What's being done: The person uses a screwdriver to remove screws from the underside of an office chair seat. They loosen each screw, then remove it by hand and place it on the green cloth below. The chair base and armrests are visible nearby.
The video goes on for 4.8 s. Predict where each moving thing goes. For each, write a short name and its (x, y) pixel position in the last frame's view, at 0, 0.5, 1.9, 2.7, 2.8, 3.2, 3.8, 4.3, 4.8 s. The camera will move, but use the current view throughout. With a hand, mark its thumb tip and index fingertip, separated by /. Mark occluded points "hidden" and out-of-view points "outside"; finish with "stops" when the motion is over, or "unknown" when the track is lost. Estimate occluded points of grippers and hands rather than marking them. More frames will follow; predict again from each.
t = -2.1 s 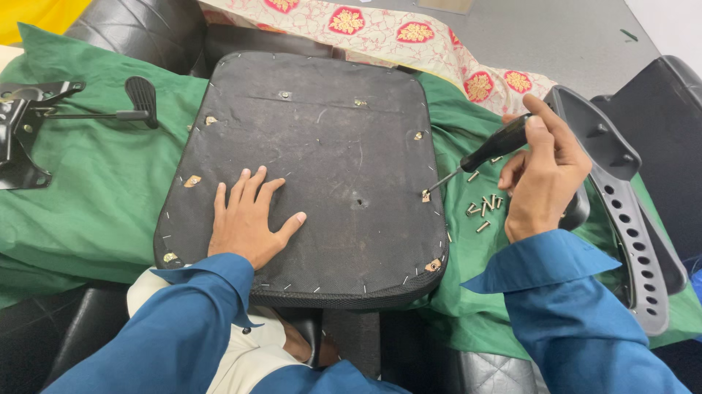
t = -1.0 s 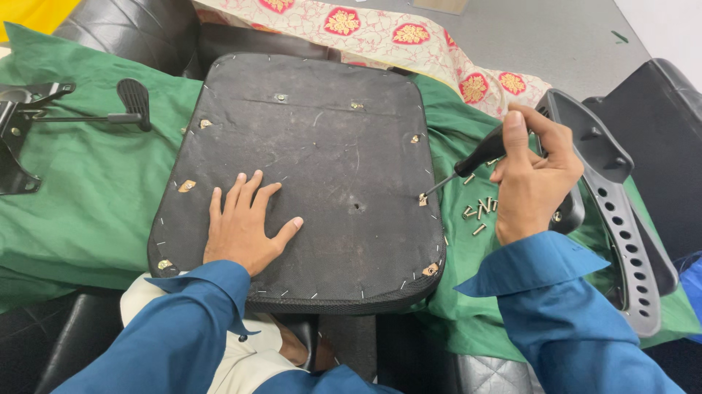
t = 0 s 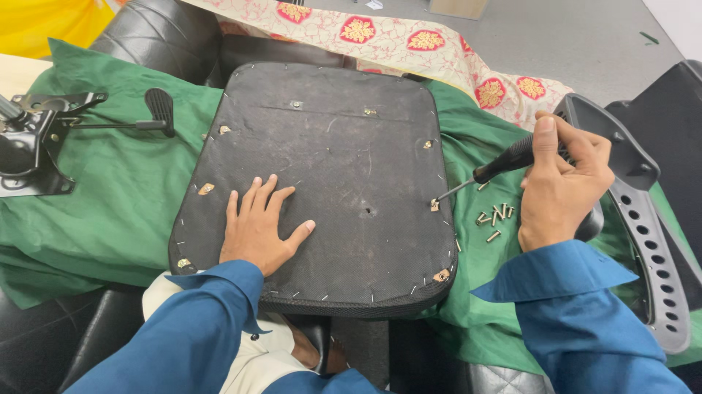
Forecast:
right hand: (543, 126)/(541, 123) (543, 120)/(543, 117) (541, 127)/(537, 108) (538, 120)/(542, 109) (550, 134)/(544, 111) (540, 124)/(546, 107) (551, 131)/(541, 111) (548, 127)/(544, 117) (534, 118)/(540, 107)

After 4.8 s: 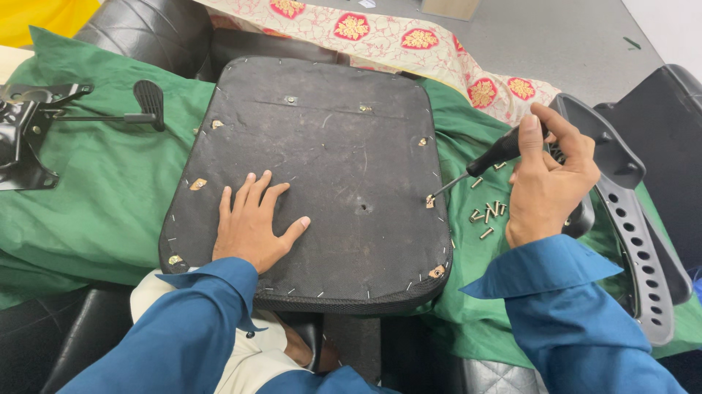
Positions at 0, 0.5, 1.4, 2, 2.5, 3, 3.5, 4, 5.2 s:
black-handled screwdriver: (486, 161) (486, 162) (487, 164) (485, 160) (485, 162) (481, 158) (478, 159) (481, 158) (432, 152)
right hand: (529, 116)/(534, 106) (530, 119)/(537, 102) (533, 124)/(537, 113) (532, 122)/(537, 104) (536, 123)/(542, 104) (529, 121)/(538, 100) (517, 123)/(527, 106) (519, 124)/(527, 106) (435, 171)/(443, 153)

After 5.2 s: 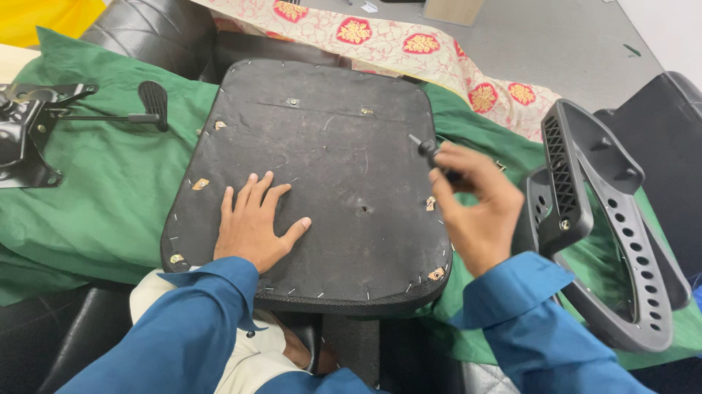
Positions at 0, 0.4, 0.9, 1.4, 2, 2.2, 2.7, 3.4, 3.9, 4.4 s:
black-handled screwdriver: (432, 153) (395, 194) stops
right hand: (435, 172)/(443, 154) (383, 250)/(380, 230) (425, 198)/(439, 190) (430, 201)/(433, 188) (425, 199)/(432, 192) (427, 199)/(426, 188) (431, 200)/(426, 185) (433, 207)/(430, 184) (454, 210)/(457, 195) (450, 208)/(452, 208)

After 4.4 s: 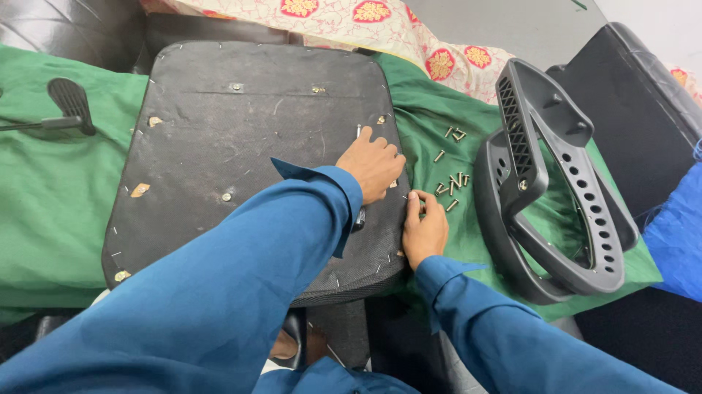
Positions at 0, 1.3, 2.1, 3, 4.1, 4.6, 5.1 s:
left hand: (380, 185)/(391, 164) (397, 183)/(389, 177) (405, 181)/(385, 180) (401, 182)/(387, 179) (400, 179)/(387, 180) (399, 167)/(396, 168) (381, 165)/(376, 164)

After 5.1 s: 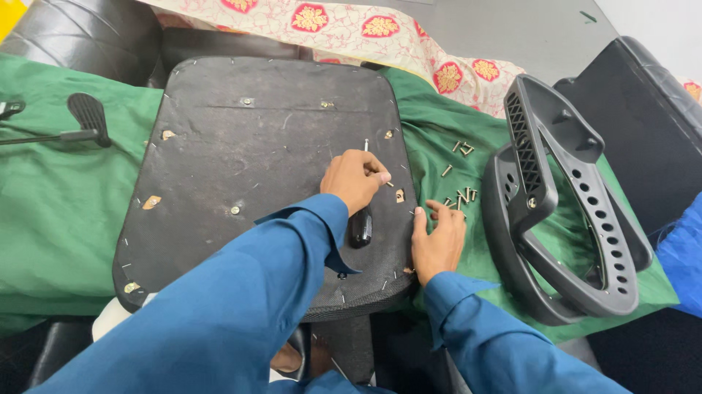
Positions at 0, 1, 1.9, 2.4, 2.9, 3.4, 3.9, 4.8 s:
black-handled screwdriver: (362, 210) (362, 210) (348, 182) (405, 136) (420, 95) (415, 92) (407, 90) (412, 86)
silver screw: (388, 183) (436, 189) hidden hidden hidden hidden hidden hidden
left hand: (387, 176)/(382, 174) (328, 210)/(303, 165) (321, 206)/(298, 164) (304, 197)/(274, 155) stops
right hand: (419, 208)/(429, 200) (438, 198)/(443, 192) (348, 222)/(355, 189) (416, 109)/(434, 71) (429, 81)/(469, 44) (425, 81)/(454, 50) (414, 81)/(439, 49) (419, 74)/(444, 38)

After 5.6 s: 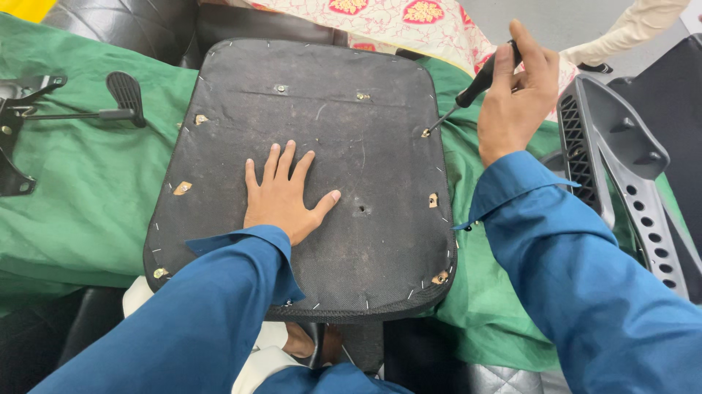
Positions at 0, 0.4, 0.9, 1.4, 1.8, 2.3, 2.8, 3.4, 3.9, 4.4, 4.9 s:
black-handled screwdriver: (473, 91) (482, 93) (480, 90) (475, 90) (476, 94) (476, 92) (478, 92) (474, 97) (481, 103) stops
right hand: (504, 45)/(514, 22) (522, 41)/(526, 33) (518, 47)/(532, 27) (516, 45)/(520, 42) (519, 46)/(519, 44) (513, 49)/(518, 42) (515, 54)/(521, 42) (514, 64)/(509, 53) (531, 76)/(530, 56) (528, 62)/(534, 51) (536, 68)/(543, 51)

